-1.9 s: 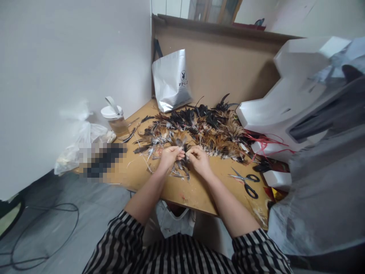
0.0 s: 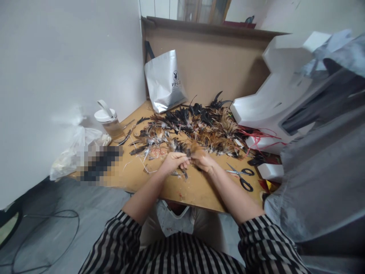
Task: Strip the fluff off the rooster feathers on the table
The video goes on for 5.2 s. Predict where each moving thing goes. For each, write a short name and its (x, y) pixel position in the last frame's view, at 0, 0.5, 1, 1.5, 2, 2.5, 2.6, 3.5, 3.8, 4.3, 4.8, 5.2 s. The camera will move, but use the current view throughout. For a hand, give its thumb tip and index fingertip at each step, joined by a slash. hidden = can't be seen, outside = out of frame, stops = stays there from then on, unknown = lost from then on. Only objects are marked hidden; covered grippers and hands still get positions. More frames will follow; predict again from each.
small bunch of brown feathers: (193, 151) (187, 147) (187, 147) (189, 155) (185, 145) (185, 149) (186, 150) (191, 149) (191, 150) (191, 151) (186, 152) (185, 152)
left hand: (189, 158)/(189, 163) (184, 154)/(185, 154) (184, 156)/(186, 156) (189, 162)/(188, 165) (183, 152)/(185, 154) (184, 155)/(184, 158) (185, 156)/(185, 159) (188, 163)/(186, 164) (188, 154)/(188, 149) (191, 155)/(192, 155) (187, 156)/(186, 156) (187, 157)/(183, 155)
right hand: (189, 154)/(189, 156) (188, 150)/(187, 152) (186, 152)/(186, 153) (191, 155)/(192, 159) (187, 149)/(187, 150) (183, 152)/(186, 154) (183, 153)/(186, 156) (193, 147)/(196, 150) (192, 147)/(195, 150) (189, 151)/(193, 153) (187, 154)/(188, 151) (188, 155)/(187, 153)

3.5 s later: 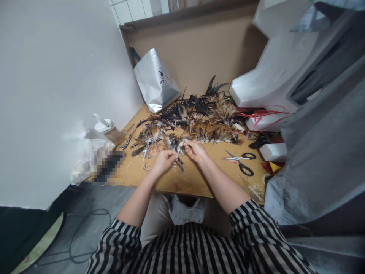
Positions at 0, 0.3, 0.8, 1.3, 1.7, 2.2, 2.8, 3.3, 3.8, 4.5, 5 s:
left hand: (179, 156)/(179, 157) (178, 148)/(178, 143) (180, 148)/(182, 147) (179, 150)/(180, 150) (180, 150)/(177, 149) (181, 153)/(181, 152) (177, 151)/(177, 151) (176, 150)/(176, 150) (177, 153)/(177, 151) (177, 152)/(179, 151) (176, 149)/(179, 148)
right hand: (184, 140)/(187, 142) (182, 140)/(186, 143) (181, 145)/(184, 146) (181, 147)/(182, 145) (182, 149)/(182, 146) (180, 148)/(180, 145) (180, 149)/(177, 147) (180, 149)/(180, 151) (180, 148)/(178, 149) stops

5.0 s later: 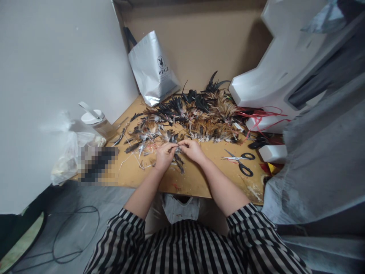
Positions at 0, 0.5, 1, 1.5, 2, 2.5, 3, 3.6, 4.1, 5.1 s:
left hand: (176, 148)/(179, 147) (177, 149)/(181, 148) (178, 150)/(182, 147) (178, 149)/(181, 146) (178, 150)/(181, 147) (176, 148)/(178, 144) (175, 147)/(177, 143) (173, 147)/(174, 141) (174, 147)/(173, 140) (177, 147)/(177, 146)
right hand: (181, 147)/(177, 146) (181, 148)/(179, 147) (179, 150)/(179, 150) (180, 148)/(180, 149) (180, 150)/(180, 150) (181, 147)/(180, 147) (186, 143)/(185, 143) (184, 146)/(185, 143) (187, 146)/(186, 148) (180, 144)/(182, 147)

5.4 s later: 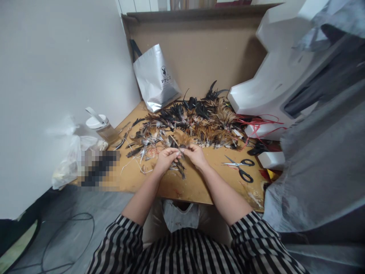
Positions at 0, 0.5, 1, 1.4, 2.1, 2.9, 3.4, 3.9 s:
small bunch of brown feathers: (182, 142) (181, 142) (206, 132) (215, 138) (212, 136) hidden hidden hidden
dark gray-brown feather: (181, 169) (181, 169) (181, 169) (181, 169) (181, 169) (181, 169) (182, 168) (182, 145)
left hand: (180, 153)/(180, 152) (181, 155)/(180, 155) (180, 152)/(179, 150) (180, 154)/(180, 153) (175, 150)/(174, 149) (169, 146)/(170, 148) (168, 147)/(169, 148) (176, 153)/(178, 155)
right hand: (181, 149)/(185, 152) (180, 151)/(183, 153) (207, 136)/(207, 141) (216, 142)/(217, 146) (215, 143)/(213, 141) (185, 157)/(187, 159) (182, 166)/(185, 168) (185, 147)/(187, 151)

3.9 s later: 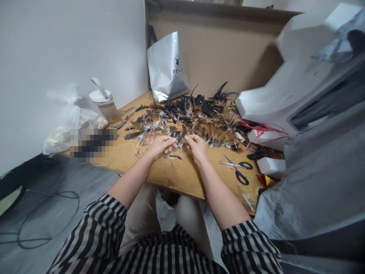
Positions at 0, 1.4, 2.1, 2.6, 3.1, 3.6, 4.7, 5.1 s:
dark gray-brown feather: (184, 133) (175, 136) (175, 131) (179, 133) (179, 133) (179, 132) (147, 118) (144, 118)
left hand: (176, 140)/(177, 144) (174, 140)/(176, 142) (176, 140)/(176, 142) (176, 142)/(176, 143) (178, 145)/(177, 145) (177, 144)/(177, 145) (151, 125)/(152, 127) (148, 124)/(149, 127)
right hand: (186, 136)/(187, 141) (178, 136)/(180, 139) (177, 138)/(177, 140) (177, 137)/(179, 140) (177, 138)/(181, 143) (175, 138)/(180, 143) (167, 149)/(165, 148) (162, 143)/(161, 144)

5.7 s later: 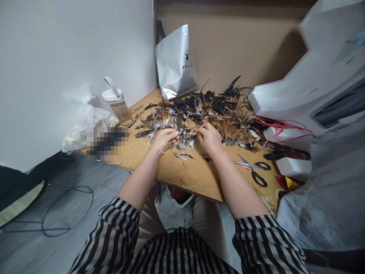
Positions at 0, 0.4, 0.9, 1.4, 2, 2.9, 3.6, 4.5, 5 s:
dark gray-brown feather: (179, 123) (181, 123) (176, 123) (178, 123) (185, 125) (183, 128) (183, 129) (184, 130) (182, 132)
left hand: (179, 134)/(179, 134) (180, 133)/(180, 133) (177, 132)/(177, 130) (179, 133)/(180, 132) (186, 137)/(184, 137) (184, 138)/(185, 137) (186, 140)/(186, 140) (189, 142)/(189, 143) (188, 144)/(188, 146)
right hand: (199, 132)/(195, 131) (193, 135)/(189, 132) (184, 135)/(186, 126) (192, 133)/(192, 133) (194, 130)/(194, 132) (188, 134)/(189, 136) (187, 137)/(188, 138) (187, 137)/(192, 142) (186, 138)/(189, 142)

